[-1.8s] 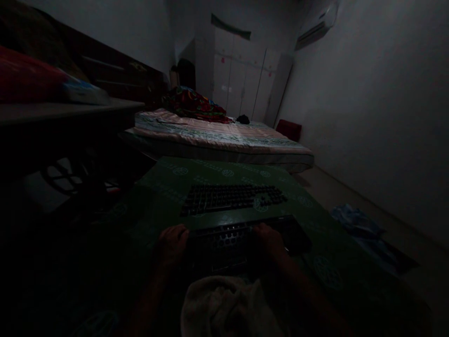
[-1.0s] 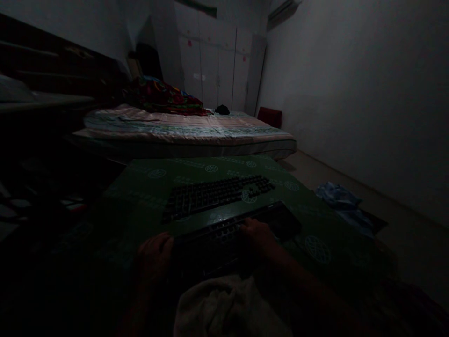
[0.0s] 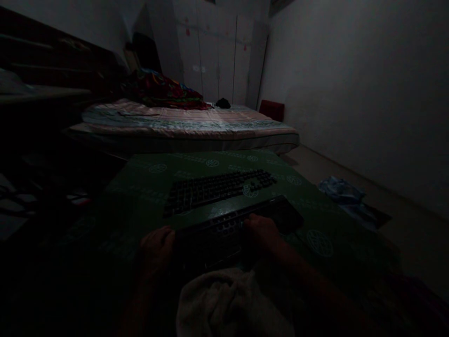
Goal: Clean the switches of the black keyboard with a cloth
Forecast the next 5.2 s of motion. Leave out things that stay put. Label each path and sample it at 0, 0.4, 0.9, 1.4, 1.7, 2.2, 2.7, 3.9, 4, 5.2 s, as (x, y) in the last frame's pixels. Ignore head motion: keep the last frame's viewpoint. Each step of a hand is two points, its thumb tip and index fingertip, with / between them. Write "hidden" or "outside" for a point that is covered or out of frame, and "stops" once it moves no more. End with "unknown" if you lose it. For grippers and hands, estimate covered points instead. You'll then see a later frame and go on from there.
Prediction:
right hand: (250, 231)/(248, 232) (251, 232)/(249, 234) (247, 238)/(243, 239) (247, 232)/(244, 232) (245, 237)/(242, 236) (246, 236)/(242, 234) (246, 235)/(244, 234) (245, 247)/(244, 249) (246, 252)/(244, 252) (240, 249)/(239, 248)

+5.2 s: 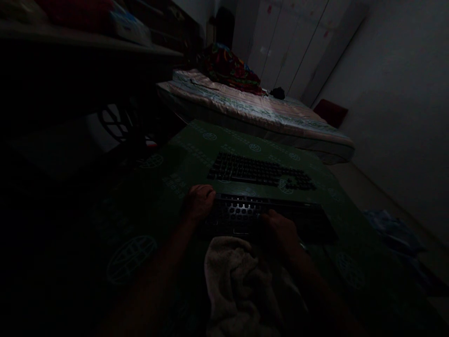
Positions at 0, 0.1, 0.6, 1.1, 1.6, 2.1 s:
right hand: (265, 228)/(263, 226) (263, 229)/(261, 228) (268, 234)/(264, 232) (262, 227)/(259, 228) (259, 235)/(256, 234) (265, 235)/(261, 235)

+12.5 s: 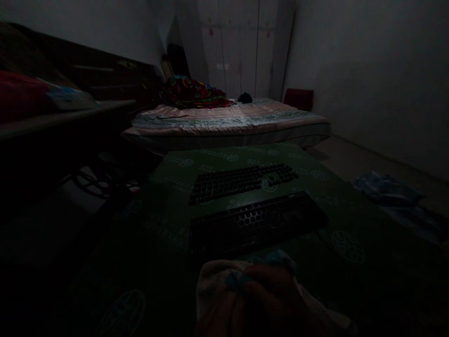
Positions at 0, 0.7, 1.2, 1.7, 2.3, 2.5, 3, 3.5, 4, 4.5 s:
blue cleaning cloth: (253, 271) (308, 241) (314, 238) (306, 233) (303, 227) (301, 227) (307, 228) (302, 227) (306, 228) (307, 228)
right hand: (250, 295)/(243, 280) (282, 239)/(278, 244) (275, 230)/(269, 227) (263, 220)/(260, 219) (262, 222)/(258, 218) (260, 223)/(257, 219) (265, 224)/(263, 220) (262, 224)/(259, 220) (265, 219)/(263, 217) (266, 221)/(263, 218)

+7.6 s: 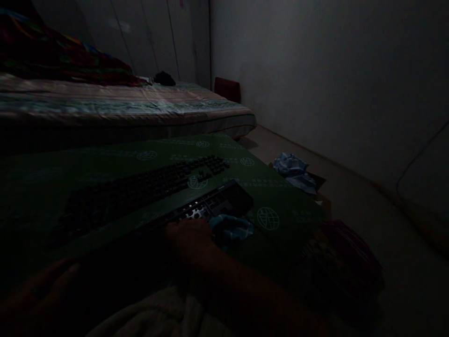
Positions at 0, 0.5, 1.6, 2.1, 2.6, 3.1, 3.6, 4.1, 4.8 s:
blue cleaning cloth: (230, 227) (231, 228) (236, 235) (240, 231) (238, 235) (236, 237) (240, 241) (243, 237) (244, 236)
right hand: (172, 239)/(172, 244) (176, 240)/(175, 240) (189, 247)/(189, 246) (194, 239)/(196, 237) (190, 244)/(195, 243) (190, 249)/(192, 247) (196, 254)/(198, 251) (204, 251)/(202, 247) (205, 249)/(203, 243)

